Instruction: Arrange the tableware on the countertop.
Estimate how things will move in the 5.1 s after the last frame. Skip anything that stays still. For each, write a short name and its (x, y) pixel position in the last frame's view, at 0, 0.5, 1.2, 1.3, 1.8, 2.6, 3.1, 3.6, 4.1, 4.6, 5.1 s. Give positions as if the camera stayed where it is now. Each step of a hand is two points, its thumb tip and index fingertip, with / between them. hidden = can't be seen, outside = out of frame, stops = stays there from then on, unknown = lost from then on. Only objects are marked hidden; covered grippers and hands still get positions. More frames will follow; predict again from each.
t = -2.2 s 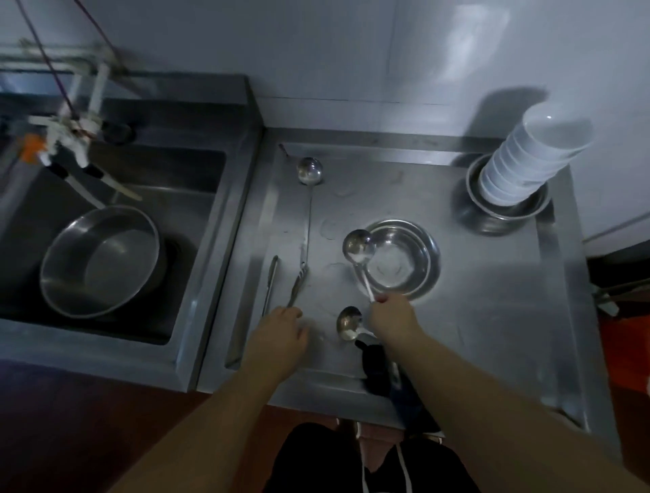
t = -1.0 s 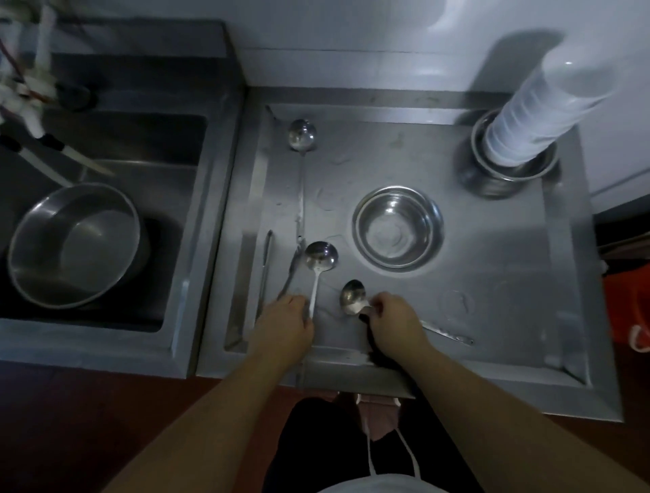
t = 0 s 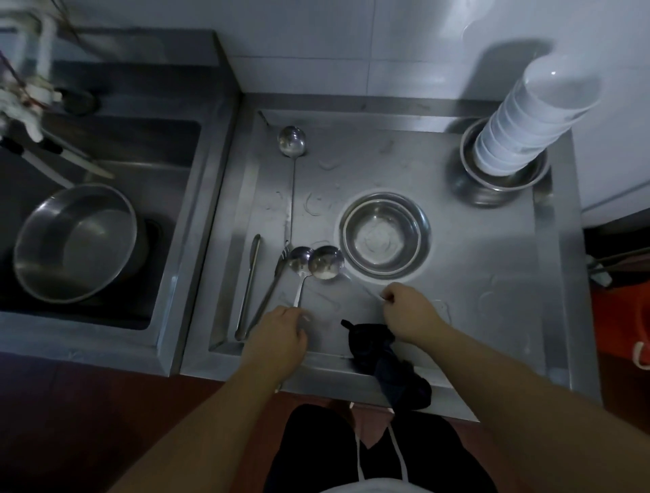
steel ladle: (357, 282) (313, 303) (304, 294) stops
black cloth: (386, 364) (386, 364) (386, 364) (386, 364) (416, 318) (472, 315) (467, 333) (545, 257) (539, 289) (470, 234) (429, 146)
left hand: (299, 326)/(301, 312) (261, 330)/(262, 313) (277, 326)/(280, 312) (285, 323)/(287, 309) (315, 319)/(320, 304) (355, 309)/(356, 306) (387, 309)/(385, 304) (410, 314)/(407, 313) (418, 302)/(410, 294) (401, 267)/(395, 258) (360, 199)/(357, 194)
right hand: (393, 304)/(384, 301) (310, 331)/(305, 335) (318, 328)/(318, 331) (335, 347)/(334, 336) (403, 321)/(404, 294) (460, 334)/(448, 305) (456, 361)/(433, 335) (521, 269)/(527, 242) (504, 300)/(505, 277) (445, 252)/(433, 230) (411, 145)/(427, 128)

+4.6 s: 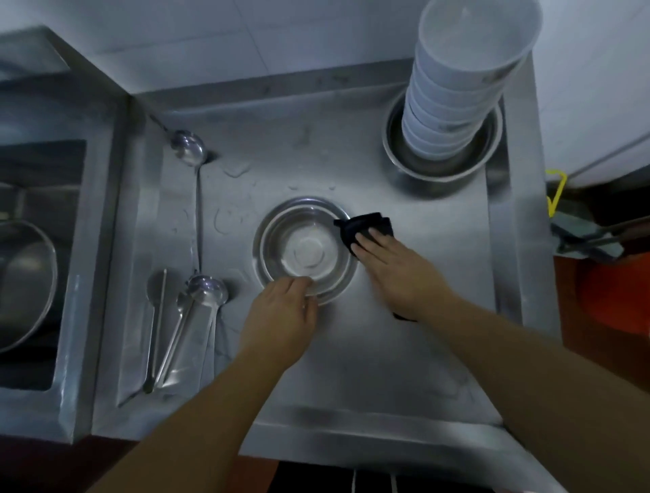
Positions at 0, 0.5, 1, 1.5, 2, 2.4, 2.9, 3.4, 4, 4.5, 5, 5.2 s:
black cloth: (381, 254) (341, 136) (312, 141) (245, 154) (333, 173) (351, 315) (474, 306) (478, 246) (466, 188) (377, 138) (431, 134) (426, 193)
steel basin with stacked white bowls: (443, 127) (443, 127) (443, 127) (443, 127) (443, 127) (443, 127) (443, 127) (438, 129) (330, 141) (310, 145) (306, 144) (320, 142)
left hand: (310, 298)/(307, 284) (259, 216)/(260, 207) (225, 182)/(229, 172) (199, 189)/(205, 180) (233, 208)/(237, 198) (289, 225)/(290, 218) (356, 224)/(354, 214) (401, 165)/(404, 156) (295, 172)/(303, 169) (273, 168)/(281, 162) (270, 169)/(279, 164) (286, 168)/(294, 163)
right hand: (374, 267)/(360, 239) (326, 132)/(346, 106) (315, 149)/(313, 122) (251, 162)/(239, 139) (338, 183)/(340, 159) (345, 341)/(344, 310) (457, 331)/(458, 289) (452, 267)/(465, 238) (453, 208)/(469, 178) (360, 157)/(354, 128) (427, 161)/(426, 130) (421, 226)/(417, 194)

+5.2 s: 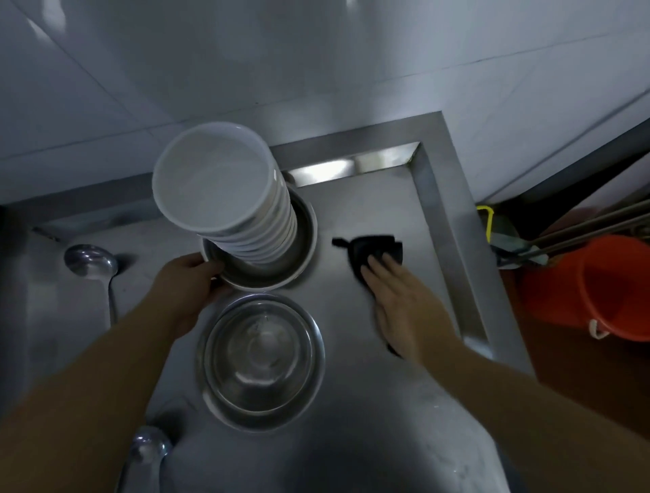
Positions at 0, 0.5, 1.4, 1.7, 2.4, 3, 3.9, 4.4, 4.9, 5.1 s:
black cloth: (381, 276) (418, 394) (465, 422) (300, 465) (400, 330) (212, 241) (428, 416) (469, 454) (482, 458) (482, 458)
steel basin with stacked white bowls: (255, 232) (350, 209) (372, 201) stops
left hand: (220, 267)/(229, 260) (314, 246)/(322, 241) (285, 341)/(287, 326) (219, 371)/(229, 357) (203, 374)/(204, 346) (129, 372)/(135, 344) outside/(221, 452) outside outside outside
right hand: (382, 303)/(369, 268) (429, 434)/(407, 393) (458, 468)/(451, 416) outside/(276, 483) (374, 351)/(384, 315) (192, 261)/(184, 230) (410, 446)/(423, 405) outside/(472, 458) outside outside

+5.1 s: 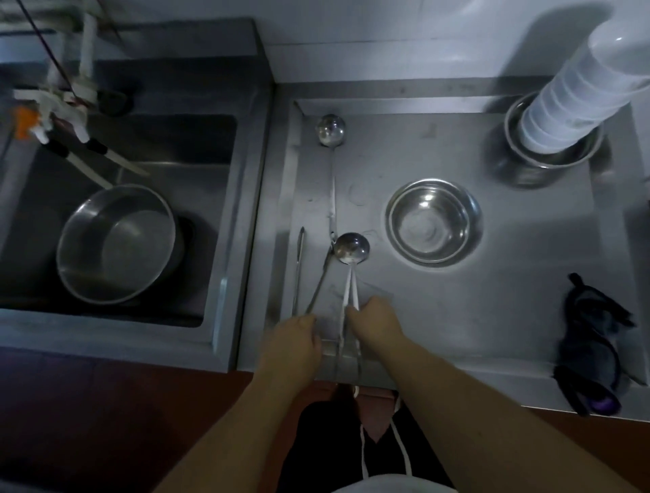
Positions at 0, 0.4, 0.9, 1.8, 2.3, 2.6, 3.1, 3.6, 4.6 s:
steel ladle: (348, 285) (349, 283) (367, 275) (542, 256) (531, 261) stops
steel ladle: (354, 285) (353, 283) (369, 274) (543, 255) (532, 260) stops
steel ladle: (332, 171) (332, 171) (332, 171) (332, 171) (332, 171) (332, 171) (332, 171) (332, 167) (479, 246)
left hand: (315, 330)/(315, 316) (289, 313)/(292, 297) (310, 302)/(315, 291) (432, 294)/(429, 282) (424, 300)/(419, 283) (403, 292)/(401, 276) (317, 250)/(316, 245) (275, 241)/(274, 237) (375, 269)/(370, 259)
right hand: (348, 307)/(359, 318) (343, 309)/(352, 311) (376, 304)/(377, 307) (544, 285)/(536, 278) (530, 291)/(533, 289) (532, 285)/(546, 281) (368, 219)/(374, 218) (331, 190)/(339, 183) (478, 277)/(475, 276)

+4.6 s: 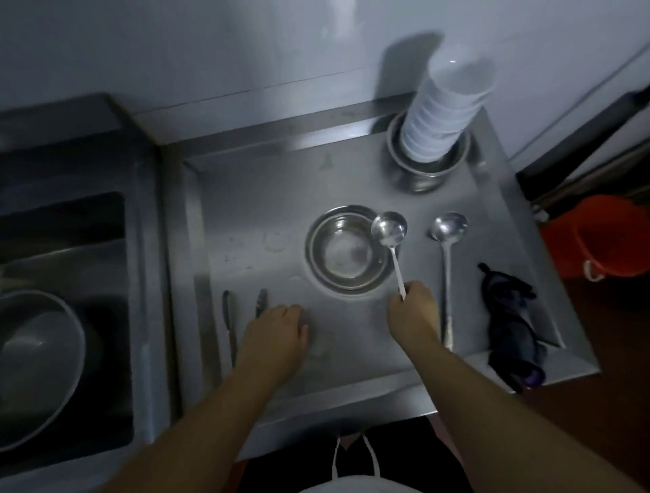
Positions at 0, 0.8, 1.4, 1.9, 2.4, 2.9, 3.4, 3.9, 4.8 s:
steel ladle: (396, 264) (448, 260) (441, 260) stops
steel tongs: (242, 320) (242, 320) (242, 320) (245, 340) (262, 323) (420, 290) (444, 291) (443, 291) (456, 293)
black cloth: (512, 328) (512, 328) (512, 328) (512, 328) (512, 328) (512, 328) (506, 325) (505, 334) (385, 318)
left hand: (304, 321)/(299, 310) (352, 350)/(343, 331) (271, 377)/(263, 361) (260, 364)/(230, 351) (271, 350)/(247, 342) (427, 322)/(401, 307) (453, 316)/(428, 298) (456, 318)/(430, 298) (289, 347)/(277, 338)
right hand: (402, 297)/(400, 295) (453, 295)/(454, 289) (418, 303)/(425, 289) (306, 331)/(315, 320) (360, 338)/(366, 327) (490, 323)/(493, 314) (491, 318)/(493, 282) (498, 370)/(495, 304) (374, 330)/(370, 291)

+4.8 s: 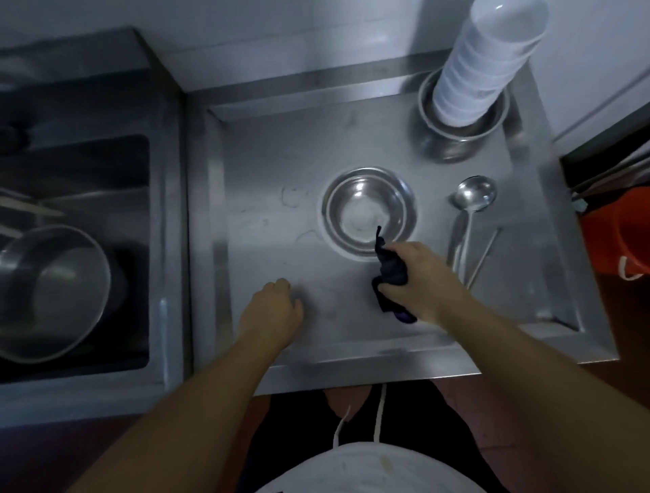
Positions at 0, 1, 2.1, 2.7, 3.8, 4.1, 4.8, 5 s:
black cloth: (394, 280) (305, 305) (280, 243) (273, 148) (227, 204) (273, 179) (258, 326) (302, 232)
left hand: (295, 297)/(285, 289) (206, 274)/(208, 269) (249, 234)/(245, 231) (234, 215)/(234, 216) (187, 205)/(187, 204) (202, 214)/(203, 211) (209, 246)/(206, 234) (200, 253)/(198, 241)
right hand: (380, 287)/(381, 249) (291, 310)/(294, 284) (277, 250)/(261, 238) (261, 150)/(264, 133) (213, 203)/(209, 182) (265, 178)/(259, 162) (258, 332)/(240, 320) (291, 234)/(288, 215)

